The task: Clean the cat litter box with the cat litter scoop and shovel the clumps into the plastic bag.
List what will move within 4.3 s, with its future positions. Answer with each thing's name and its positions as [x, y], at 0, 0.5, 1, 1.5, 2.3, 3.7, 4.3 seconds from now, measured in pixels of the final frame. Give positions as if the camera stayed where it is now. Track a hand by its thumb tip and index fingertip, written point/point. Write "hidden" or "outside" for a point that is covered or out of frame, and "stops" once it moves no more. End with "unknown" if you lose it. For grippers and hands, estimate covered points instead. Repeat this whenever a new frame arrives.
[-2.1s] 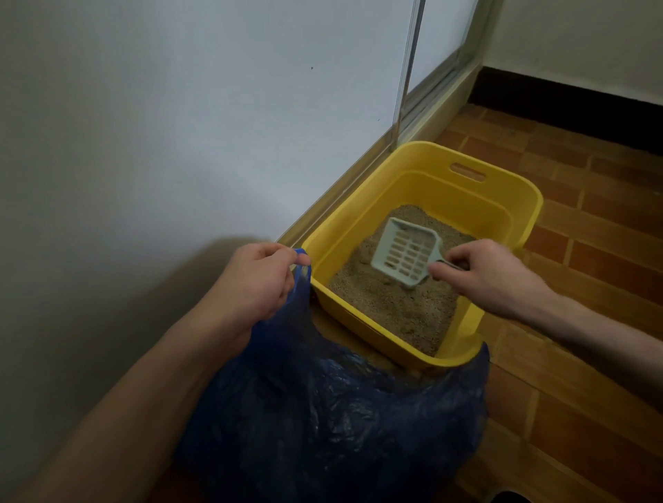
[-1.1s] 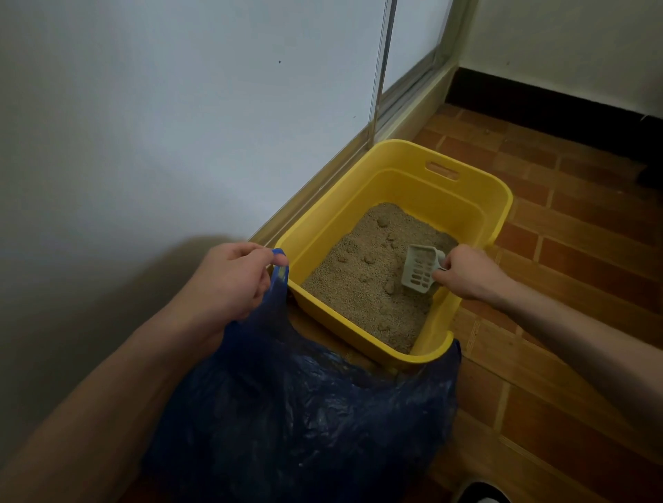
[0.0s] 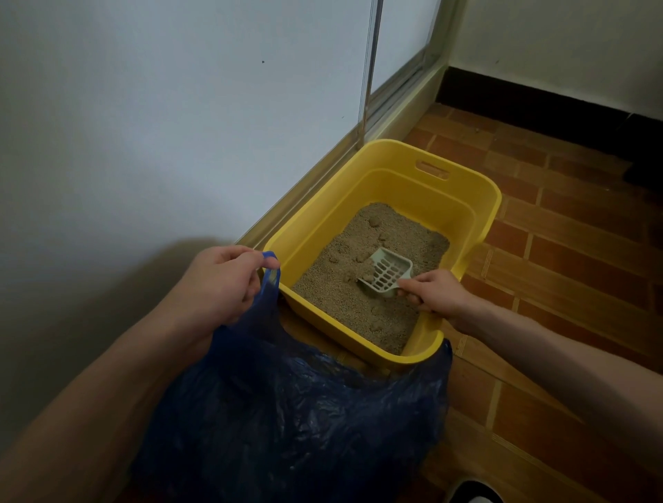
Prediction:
pale green slotted litter scoop: [386, 273] [375, 257] [371, 264] [315, 314] [299, 374] [406, 315] [392, 315]
blue plastic bag: [290, 413] [290, 414] [288, 417] [284, 423] [275, 422] [288, 420] [291, 417]
left hand: [261, 259]/[277, 269] [262, 258]/[279, 268] [256, 260]/[276, 269] [247, 259]/[268, 267] [247, 259]/[269, 268] [249, 260]/[271, 269] [253, 260]/[275, 270]
right hand: [400, 281]/[399, 298] [395, 270]/[390, 290] [396, 277]/[395, 300] [354, 319]/[362, 344] [320, 385]/[334, 381] [423, 307]/[438, 318] [408, 313]/[422, 326]

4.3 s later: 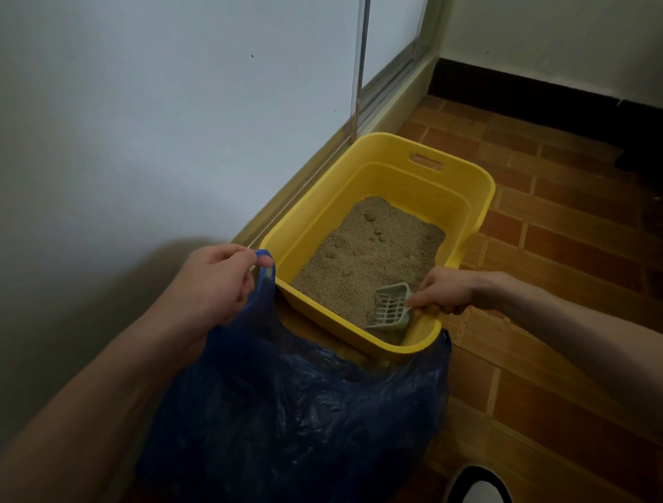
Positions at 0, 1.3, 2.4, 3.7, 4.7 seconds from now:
pale green slotted litter scoop: [391, 307] [378, 271] [301, 331] [363, 258] [353, 261]
blue plastic bag: [293, 410] [294, 409] [289, 422] [288, 416] [280, 399]
right hand: [406, 304]/[420, 316] [404, 281]/[409, 303] [327, 329]/[354, 345] [391, 260]/[403, 284] [367, 261]/[370, 271]

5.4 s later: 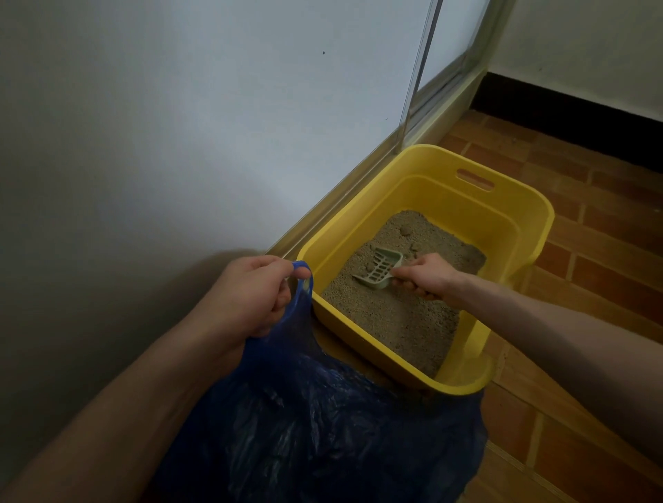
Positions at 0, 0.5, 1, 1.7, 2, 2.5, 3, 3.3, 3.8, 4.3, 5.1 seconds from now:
pale green slotted litter scoop: [380, 269] [394, 254] [400, 258] [398, 267] [383, 283] [340, 332] [323, 381] [327, 384] [333, 358] [438, 259] [414, 265]
blue plastic bag: [316, 427] [320, 431] [324, 434] [324, 437] [322, 441] [320, 444] [317, 458] [315, 456] [317, 454] [316, 432] [321, 416]
left hand: [284, 268]/[307, 277] [291, 267]/[314, 276] [299, 267]/[323, 279] [295, 270]/[318, 281] [290, 271]/[314, 282] [288, 267]/[312, 273] [293, 265]/[315, 270] [292, 267]/[314, 271] [292, 266]/[313, 271] [306, 268]/[317, 280] [296, 270]/[314, 276]
right hand: [393, 272]/[395, 286] [415, 266]/[413, 285] [423, 273]/[421, 295] [425, 282]/[424, 304] [423, 296]/[426, 323] [378, 334]/[395, 361] [347, 397]/[361, 396] [347, 391]/[354, 388] [364, 366]/[372, 369] [460, 266]/[470, 289] [427, 270]/[434, 283]

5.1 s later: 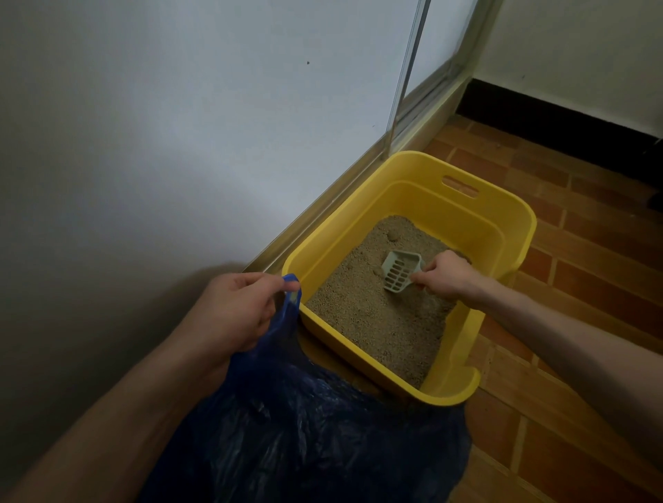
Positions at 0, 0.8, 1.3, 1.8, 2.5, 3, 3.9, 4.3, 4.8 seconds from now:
pale green slotted litter scoop: [401, 272] [373, 267] [389, 261] [392, 258] [350, 317] [315, 373] [368, 293] [378, 320] [354, 317]
blue plastic bag: [307, 432] [309, 432] [310, 437] [314, 443] [304, 452] [305, 467] [303, 455] [306, 446] [309, 441]
left hand: [282, 282]/[299, 288] [285, 282]/[305, 289] [283, 281]/[304, 288] [288, 285]/[308, 294] [270, 276]/[293, 284] [272, 276]/[293, 282] [267, 275]/[291, 279] [279, 277]/[301, 282] [275, 280]/[297, 286]
right hand: [414, 277]/[421, 289] [383, 276]/[382, 289] [407, 273]/[402, 292] [410, 272]/[404, 294] [396, 326]/[399, 351] [349, 385]/[364, 394] [417, 304]/[411, 318] [397, 317]/[409, 326] [369, 317]/[381, 329]

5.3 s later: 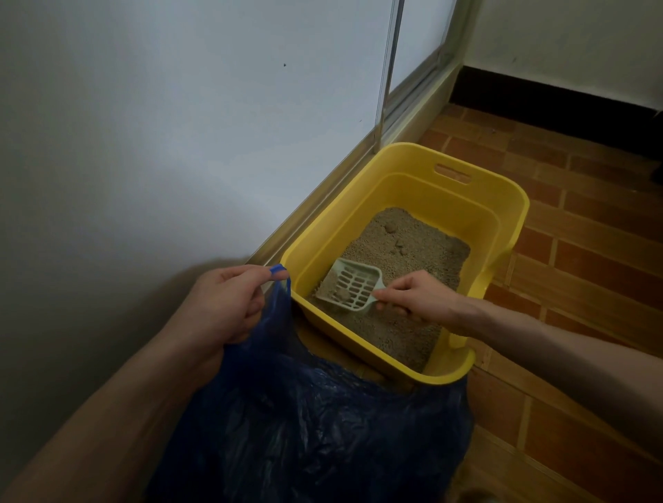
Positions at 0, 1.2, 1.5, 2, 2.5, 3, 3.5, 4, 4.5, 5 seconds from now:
pale green slotted litter scoop: [350, 286] [372, 277] [349, 292] [316, 348] [305, 383] [307, 351] [414, 235] [419, 256] [406, 252] [404, 244]
blue plastic bag: [309, 425] [308, 430] [307, 433] [302, 442] [299, 451] [301, 444] [305, 423] [309, 404] [313, 399] [314, 394]
left hand: [265, 271]/[289, 276] [264, 272]/[286, 277] [264, 275]/[282, 284] [259, 272]/[276, 284] [258, 276]/[274, 285] [263, 272]/[279, 282] [274, 274]/[287, 283] stops
right hand: [376, 292]/[380, 311] [402, 286]/[405, 308] [392, 299]/[397, 325] [349, 347]/[372, 365] [327, 395]/[339, 391] [338, 355]/[351, 362] [437, 244]/[438, 267] [438, 256]/[441, 265] [421, 257]/[423, 263] [423, 245]/[420, 250]

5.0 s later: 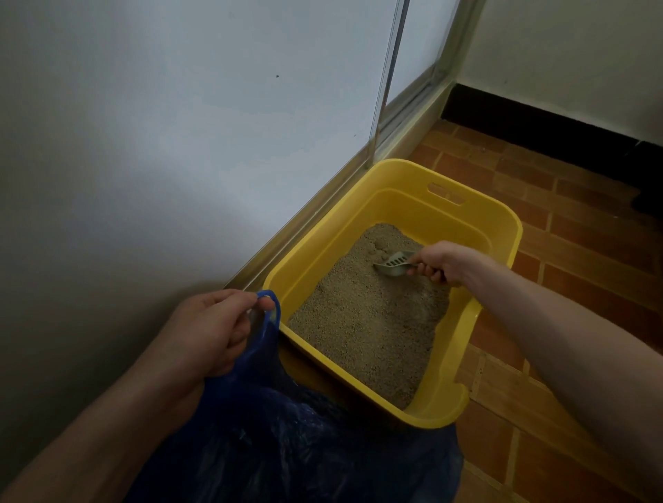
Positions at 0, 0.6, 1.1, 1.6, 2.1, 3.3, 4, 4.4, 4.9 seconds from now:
pale green slotted litter scoop: [395, 264] [390, 259] [384, 254] [379, 258] [338, 307] [266, 436] [357, 293] [411, 237] [395, 243]
blue plastic bag: [295, 444] [294, 442] [292, 446] [287, 457] [281, 484] outside [284, 492] [285, 467] [289, 453]
left hand: [250, 298]/[273, 313] [250, 298]/[273, 313] [257, 298]/[278, 314] [256, 298]/[279, 312] [239, 297]/[260, 309] [223, 300]/[248, 311] [229, 301]/[251, 310] [233, 292]/[256, 301] [239, 294]/[262, 305]
right hand: [414, 266]/[410, 271] [398, 270]/[394, 280] [399, 269]/[393, 284] [399, 273]/[394, 291] [381, 318]/[384, 344] [290, 446]/[305, 440] [400, 294]/[407, 315] [426, 241]/[437, 255] [410, 251]/[412, 259]

